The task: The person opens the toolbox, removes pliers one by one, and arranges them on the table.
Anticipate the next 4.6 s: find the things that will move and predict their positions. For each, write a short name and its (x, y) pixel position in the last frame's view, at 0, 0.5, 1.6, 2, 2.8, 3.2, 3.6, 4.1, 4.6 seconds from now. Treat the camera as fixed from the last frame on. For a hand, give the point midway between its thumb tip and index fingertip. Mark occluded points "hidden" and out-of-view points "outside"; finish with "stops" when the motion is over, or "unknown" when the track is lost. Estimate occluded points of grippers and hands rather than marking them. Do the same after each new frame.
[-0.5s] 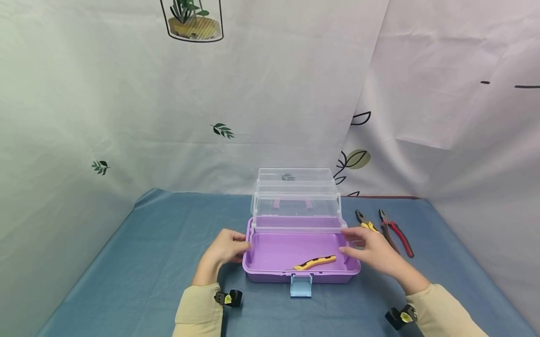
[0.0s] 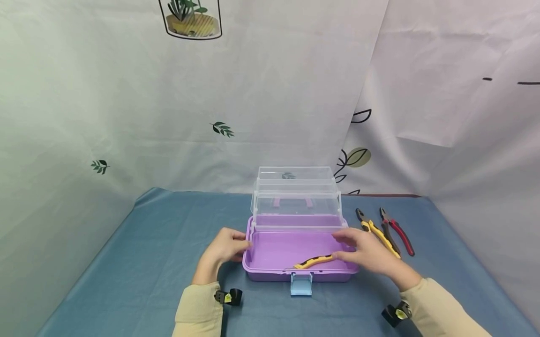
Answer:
yellow and black pliers: (309, 264) (309, 264) (309, 263) (305, 262) (303, 260) (302, 259) (304, 255) (304, 246) (305, 240)
right hand: (330, 249) (323, 253) (315, 268) (315, 266) (313, 264) (314, 262) (315, 257) (315, 252) (317, 247)

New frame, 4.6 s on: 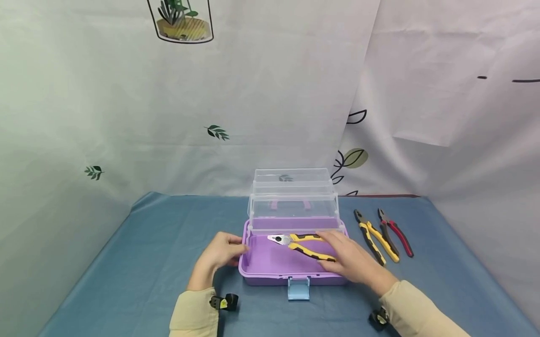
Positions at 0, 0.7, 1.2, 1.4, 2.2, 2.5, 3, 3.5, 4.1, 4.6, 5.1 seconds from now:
yellow and black pliers: (301, 243) (309, 235) (312, 230) (314, 229) (334, 215) (342, 211) (352, 208) (360, 205) (366, 203) (371, 202) (374, 202)
right hand: (314, 250) (322, 246) (324, 243) (325, 242) (345, 230) (353, 227) (361, 223) (370, 221) (374, 219) (378, 218) (382, 218)

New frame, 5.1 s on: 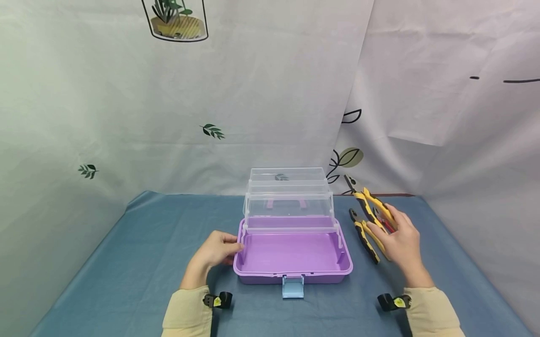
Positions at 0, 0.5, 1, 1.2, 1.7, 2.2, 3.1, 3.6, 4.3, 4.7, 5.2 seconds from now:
yellow and black pliers: (369, 201) (372, 201) (384, 206) (388, 206) (394, 207) (397, 208) (402, 212) (403, 215) (405, 220) (405, 224) (403, 224)
right hand: (376, 216) (381, 217) (393, 222) (398, 221) (403, 223) (407, 224) (412, 227) (413, 230) (416, 234) stops

